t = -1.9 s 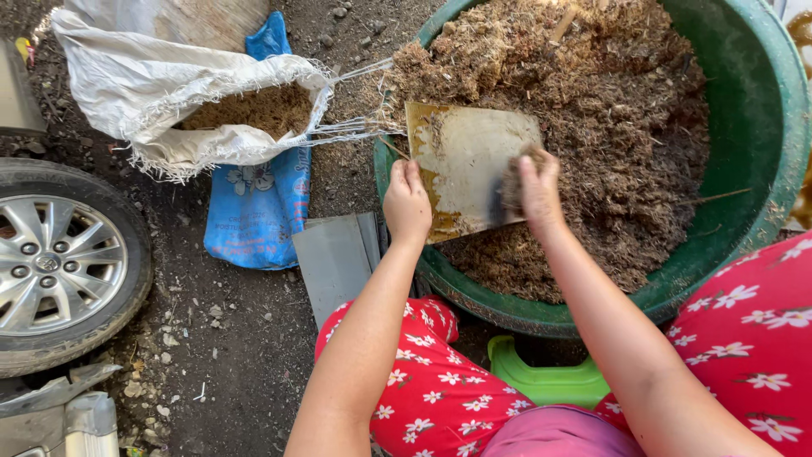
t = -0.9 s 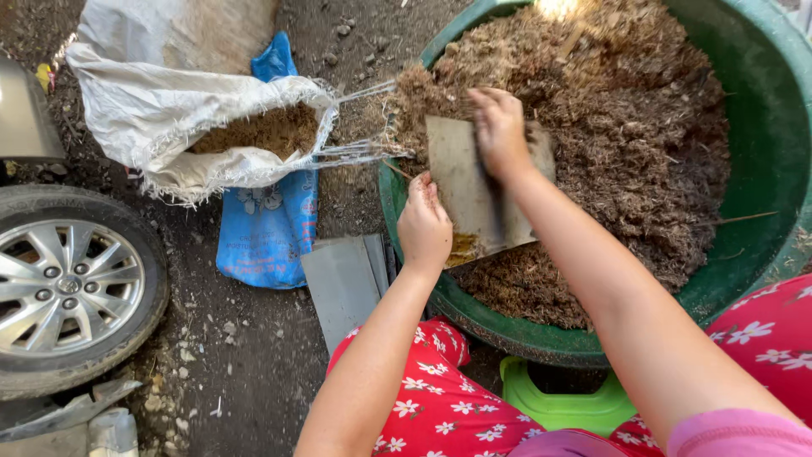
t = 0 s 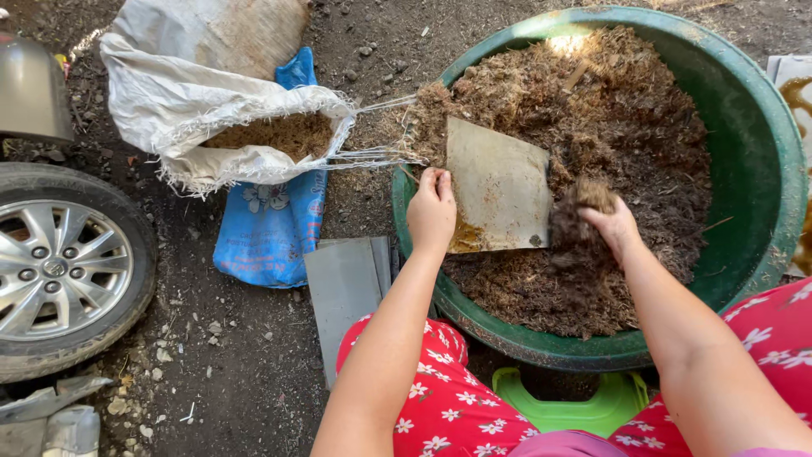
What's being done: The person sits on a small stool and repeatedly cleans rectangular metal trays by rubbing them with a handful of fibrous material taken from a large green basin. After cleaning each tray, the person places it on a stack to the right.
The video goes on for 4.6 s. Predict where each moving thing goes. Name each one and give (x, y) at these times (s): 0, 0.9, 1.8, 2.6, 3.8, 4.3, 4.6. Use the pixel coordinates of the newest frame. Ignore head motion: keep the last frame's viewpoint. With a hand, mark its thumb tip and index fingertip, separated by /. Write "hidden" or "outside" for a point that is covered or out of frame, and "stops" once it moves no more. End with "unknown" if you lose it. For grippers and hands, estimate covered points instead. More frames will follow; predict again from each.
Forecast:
gray metal tray: (495, 188) (483, 189) (482, 196) (477, 198) (478, 215) (463, 223) (464, 230)
handful of brown fiber: (591, 197) (483, 227) (474, 256) (471, 246) hidden (605, 213) (446, 206)
left hand: (446, 175)/(442, 177) (434, 188)/(434, 188) (435, 172)/(434, 212) (433, 177)/(427, 196) (417, 217)/(404, 213) (405, 226)/(393, 216) (399, 236)/(385, 228)
right hand: (576, 208)/(599, 189) (476, 231)/(478, 219) (471, 272)/(475, 262) (463, 263)/(466, 249) (596, 226)/(605, 208) (574, 232)/(584, 213) (440, 216)/(444, 186)

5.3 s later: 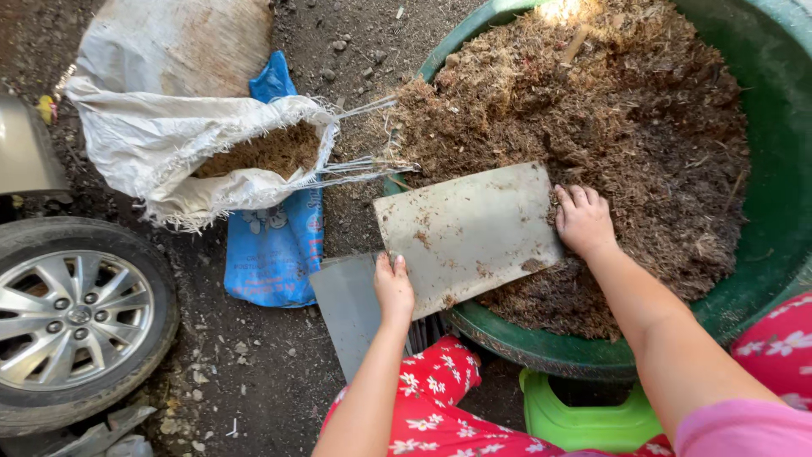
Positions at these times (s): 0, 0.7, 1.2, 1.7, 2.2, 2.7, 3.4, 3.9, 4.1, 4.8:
gray metal tray: (469, 235) (472, 227) (485, 219) (476, 222) (484, 214) (478, 203) (484, 184) (462, 198) (462, 216) (507, 174)
handful of brown fiber: (566, 203) (464, 195) (448, 193) (557, 219) (461, 226) (565, 207) hidden hidden hidden (473, 190)
left hand: (400, 257)/(388, 250) (414, 237)/(407, 236) (420, 231)/(409, 223) (414, 231)/(408, 230) (417, 232)/(408, 227) (413, 201)/(403, 193) (419, 171)/(433, 159) (388, 196)/(371, 190) (397, 212)/(393, 196) (440, 184)/(431, 163)
right hand: (558, 207)/(557, 182) (463, 194)/(455, 182) (453, 199)/(447, 174) (553, 222)/(557, 197) (459, 242)/(455, 212) (555, 209)/(560, 185) (577, 280)/(595, 213) (585, 278)/(568, 231) (596, 257)/(578, 228) (450, 215)/(489, 162)

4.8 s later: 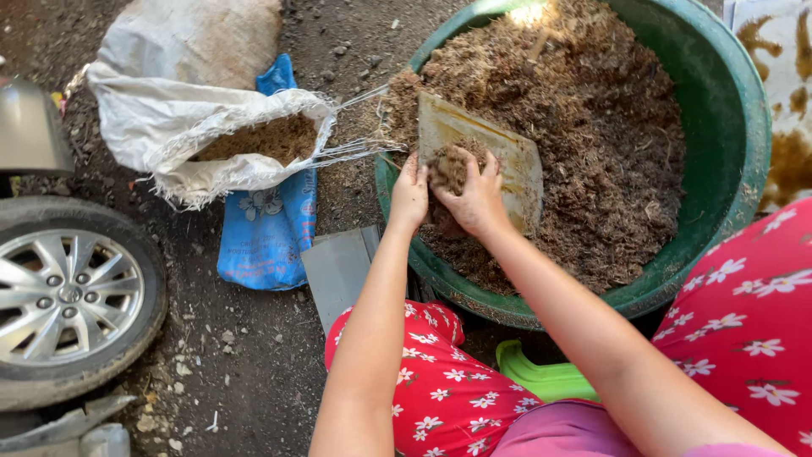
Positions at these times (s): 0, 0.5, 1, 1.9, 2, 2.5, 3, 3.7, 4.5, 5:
gray metal tray: (485, 159) (440, 189) (444, 199) (450, 184) (450, 188) (438, 195) (456, 207) (461, 186) (460, 184) (469, 183)
handful of brown fiber: (454, 169) (420, 182) (513, 195) (562, 192) (567, 192) (464, 163) (510, 167) (446, 124) (418, 100) (424, 140)
left hand: (425, 165)/(419, 148) (389, 207)/(380, 187) (400, 218)/(387, 204) (393, 176)/(390, 173) (385, 175)/(387, 176) (402, 184)/(400, 179) (411, 211)/(398, 207) (435, 170)/(413, 166) (449, 174)/(412, 162) (433, 165)/(408, 157)
right hand: (434, 190)/(469, 146) (405, 201)/(413, 168) (507, 197)/(506, 179) (542, 201)/(561, 163) (545, 209)/(563, 174) (454, 169)/(471, 162) (500, 166)/(510, 154) (445, 135)/(454, 100) (421, 119)/(421, 95) (424, 152)/(426, 129)

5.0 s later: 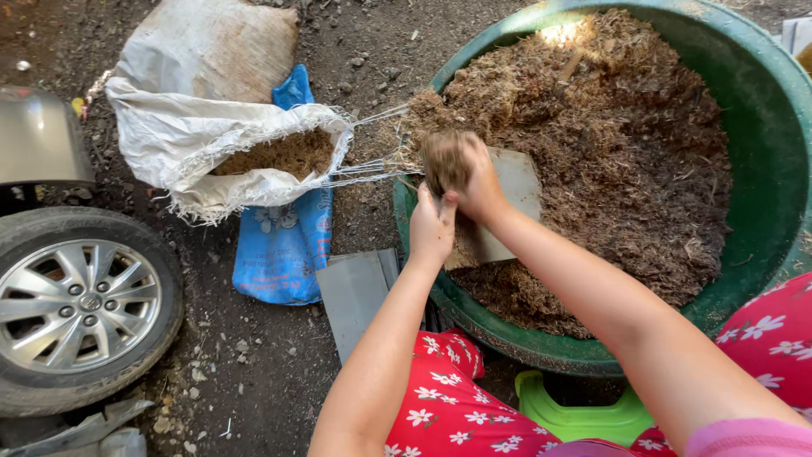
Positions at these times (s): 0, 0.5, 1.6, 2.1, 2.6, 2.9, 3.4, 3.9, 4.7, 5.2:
gray metal tray: (492, 209) (479, 195) (475, 200) (472, 207) (454, 223) (453, 228) (454, 237) (460, 236) stops
handful of brown fiber: (445, 163) (447, 226) (510, 250) (490, 241) (523, 195) (497, 209) (451, 236) (469, 229) (497, 217) (504, 253)
left hand: (456, 192)/(428, 178) (399, 176)/(425, 179) (427, 177)/(414, 172) (400, 196)/(410, 195) (393, 233)/(391, 224) (382, 242)/(384, 234) (399, 266)/(396, 258) (398, 261)/(394, 256) (407, 256)/(401, 250) (412, 250)/(404, 242)
right hand: (445, 175)/(448, 152) (446, 236)/(440, 212) (498, 241)/(489, 237) (486, 243)/(486, 225) (508, 204)/(510, 191) (572, 235)/(564, 213) (442, 234)/(440, 207) (568, 220)/(560, 189) (477, 241)/(481, 216) (474, 256)/(477, 229)

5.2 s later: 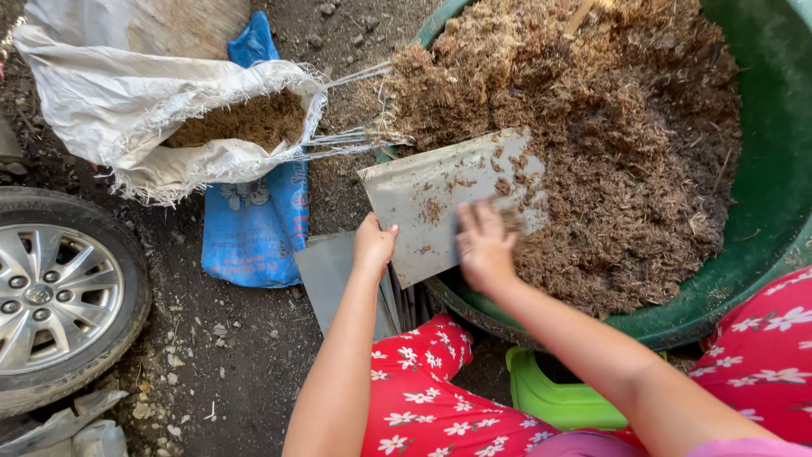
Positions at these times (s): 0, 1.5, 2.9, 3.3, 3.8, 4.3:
gray metal tray: (450, 206) (468, 155) (318, 293) (343, 270) stops
left hand: (397, 225)/(387, 216) (431, 158)/(419, 149) (308, 350)/(307, 340) (299, 313)/(276, 332) (391, 164)/(348, 120) (408, 193)/(383, 146)
right hand: (463, 230)/(466, 200) (554, 184)/(547, 164) (634, 97)/(645, 59) (710, 118)/(717, 87) outside outside

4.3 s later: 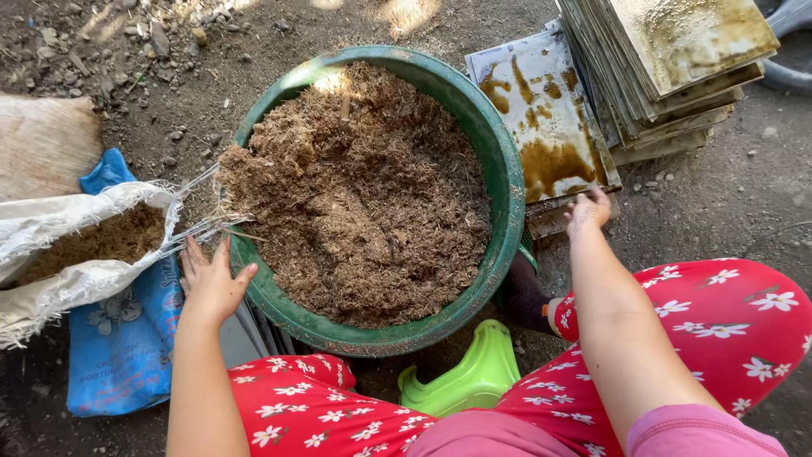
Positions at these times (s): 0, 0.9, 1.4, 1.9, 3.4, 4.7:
brown-stained metal tray: (539, 121) (539, 117) (599, 86) (518, 68) (298, 230) (299, 255)
left hand: (256, 266)/(225, 234) (260, 273)/(230, 243) (282, 260)/(254, 229) (297, 259)/(272, 228) (288, 229)/(277, 220) (260, 277)/(240, 256)
right hand: (578, 185)/(596, 173) (620, 161)/(605, 164) (729, 66)/(744, 51) (655, 42)/(649, 20) (422, 264)/(433, 235) (442, 299)/(450, 250)

